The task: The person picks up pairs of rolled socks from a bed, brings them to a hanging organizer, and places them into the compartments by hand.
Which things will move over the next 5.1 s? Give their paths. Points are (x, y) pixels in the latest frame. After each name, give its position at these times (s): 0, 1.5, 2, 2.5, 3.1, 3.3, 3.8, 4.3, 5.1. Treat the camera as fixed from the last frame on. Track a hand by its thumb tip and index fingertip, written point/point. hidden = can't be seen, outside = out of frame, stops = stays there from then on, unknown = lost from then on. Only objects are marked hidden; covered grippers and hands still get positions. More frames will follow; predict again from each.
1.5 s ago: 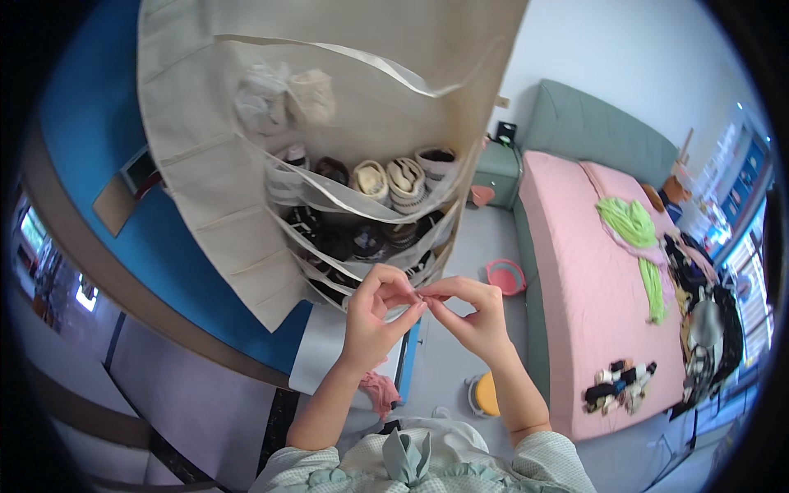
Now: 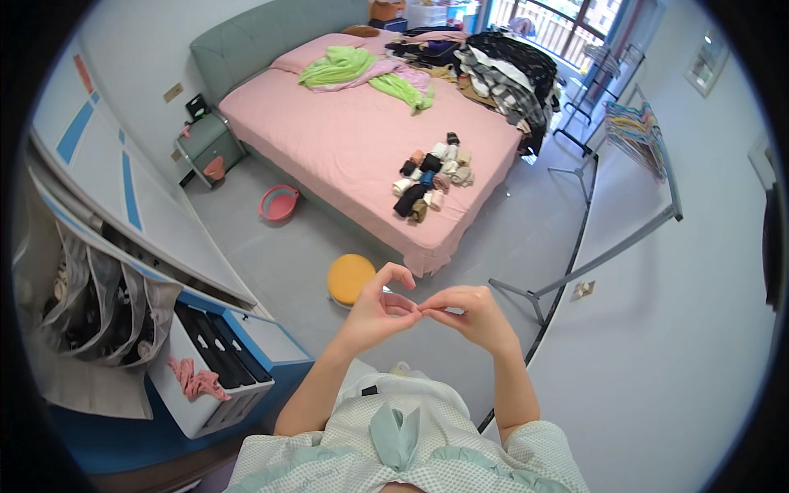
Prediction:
black and gray striped rolled socks: (452, 138) (452, 138) (452, 138) (452, 138) (452, 138) (452, 138) (448, 146) (451, 142) (431, 142)
left hand: (420, 314)/(411, 283) (436, 154)/(433, 141) (464, 127)/(457, 119) (461, 131)/(458, 125) (444, 153)/(444, 149) (444, 153)/(443, 148) (441, 156)/(438, 150) (442, 151)/(443, 147) (424, 161)/(422, 152)
right hand: (431, 313)/(426, 307) (441, 150)/(440, 149) (471, 123)/(471, 122) (471, 125)/(470, 125) (457, 148)/(458, 148) (456, 146)/(459, 141) (449, 148)/(453, 142) (451, 148)/(454, 143) (434, 151)/(435, 140)

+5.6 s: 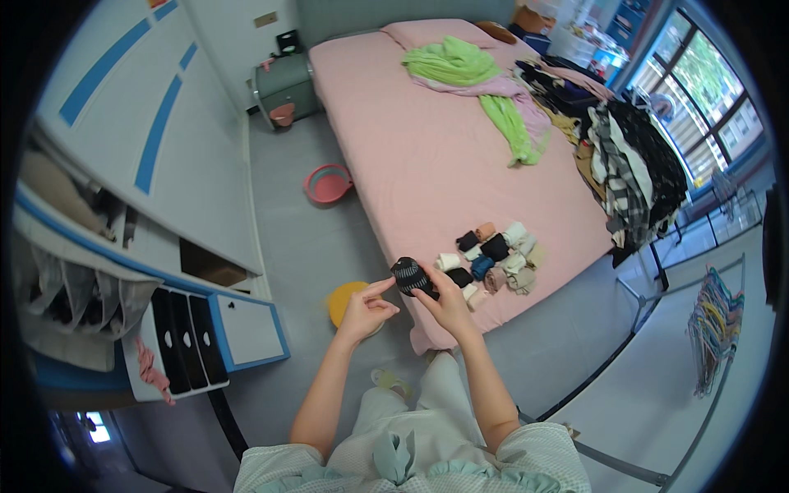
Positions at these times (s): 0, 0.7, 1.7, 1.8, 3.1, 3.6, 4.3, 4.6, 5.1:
black and gray striped rolled socks: (412, 276) (298, 288) (165, 347) (163, 349) (60, 308) hidden hidden hidden hidden
left hand: (393, 310)/(393, 279) (305, 328)/(288, 300) (181, 379)/(163, 357) (179, 381)/(160, 359) (65, 319)/(55, 303) unknown
right hand: (416, 293)/(423, 262) (315, 300)/(299, 267) (178, 356)/(159, 330) (176, 358)/(158, 333) (75, 319)/(54, 297) unknown

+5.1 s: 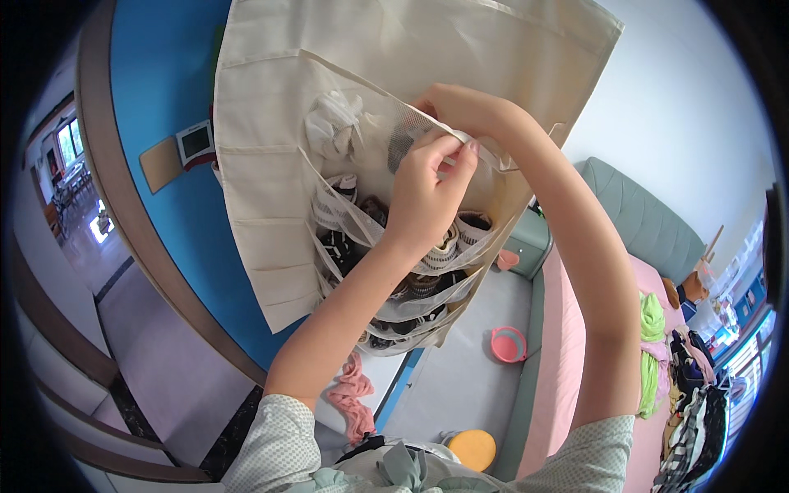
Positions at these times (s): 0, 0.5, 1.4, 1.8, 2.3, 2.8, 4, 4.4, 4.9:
left hand: (475, 149)/(474, 157) (448, 292)/(442, 264) (458, 405)/(466, 395) (499, 462)/(514, 452) outside outside outside/(628, 488) (622, 472)/(631, 462) (577, 452)/(581, 445)
right hand: (425, 143)/(416, 132) (462, 271)/(462, 254) (465, 415)/(474, 411) (503, 468)/(513, 467) outside outside outside (624, 474)/(628, 471) (582, 452)/(585, 448)

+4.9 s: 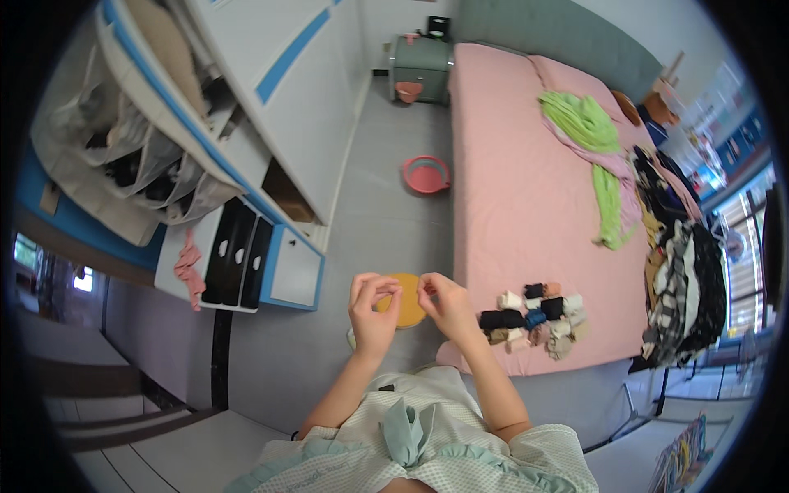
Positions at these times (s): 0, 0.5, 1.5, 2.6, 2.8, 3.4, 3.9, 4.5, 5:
black plastic drawer: (223, 253) (223, 253) (248, 259) (264, 260) (264, 261) (265, 250) stops
left hand: (398, 291)/(393, 280) (276, 268)/(269, 258) (259, 288)/(254, 281) (311, 307)/(308, 299) (314, 308)/(309, 299) (311, 310)/(308, 301) (311, 301)/(312, 292) (370, 296)/(378, 292) (443, 344)/(448, 342)
right hand: (419, 292)/(423, 286) (280, 265)/(281, 261) (253, 260)/(259, 259) (297, 263)/(301, 263) (299, 263)/(302, 263) (298, 267)/(301, 266) (315, 263)/(318, 260) (426, 297)/(425, 293) (478, 353)/(477, 347)

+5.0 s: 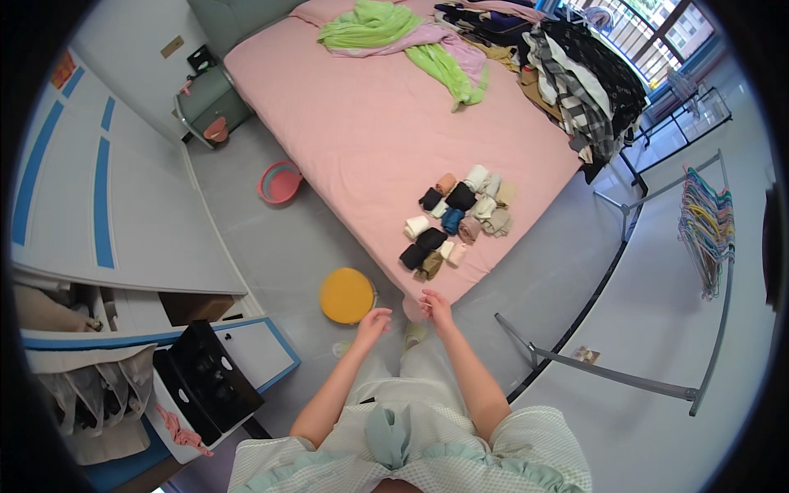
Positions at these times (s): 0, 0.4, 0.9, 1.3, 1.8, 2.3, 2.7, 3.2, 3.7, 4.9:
beige rolled socks: (505, 194) (505, 194) (505, 194) (505, 194) (505, 194) (505, 198) (515, 196) (521, 189) (491, 193) (364, 281)
left hand: (387, 317)/(391, 310) (428, 302)/(432, 297) (447, 279)/(451, 277) (447, 247)/(451, 249) (478, 212)/(478, 213) (495, 207)/(489, 200) (506, 203)/(501, 196) (513, 197)/(509, 188) (484, 203)/(478, 193) (366, 295)/(357, 293)
right hand: (427, 294)/(423, 289) (462, 288)/(456, 283) (478, 274)/(475, 269) (487, 254)/(485, 250) (504, 222)/(503, 220) (499, 212)/(504, 208) (504, 210)/(514, 205) (510, 205)/(526, 191) (481, 221)/(497, 194) (386, 300)/(385, 268)

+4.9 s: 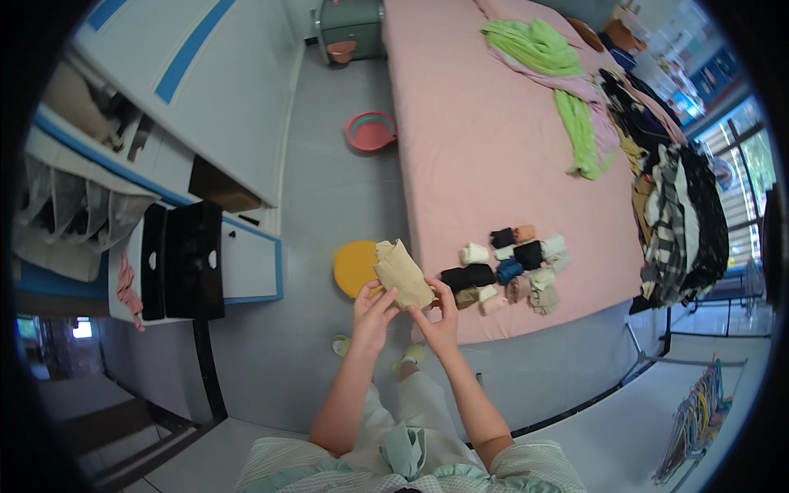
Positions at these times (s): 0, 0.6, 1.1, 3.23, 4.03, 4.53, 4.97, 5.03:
beige rolled socks: (403, 276) (240, 287) (197, 279) (203, 262) stops
left hand: (393, 290)/(385, 282) (249, 299)/(246, 296) (209, 292)/(206, 290) (215, 265)/(212, 274) (215, 266)/(209, 274) (211, 266)/(206, 270) (213, 274)/(206, 269) (211, 277)/(206, 271)
right hand: (410, 308)/(430, 277) (261, 311)/(260, 278) (216, 293)/(214, 267) (214, 260)/(209, 252) (214, 258)/(208, 253) (217, 258)/(215, 257) (210, 262)/(206, 258) (214, 265)/(209, 261)

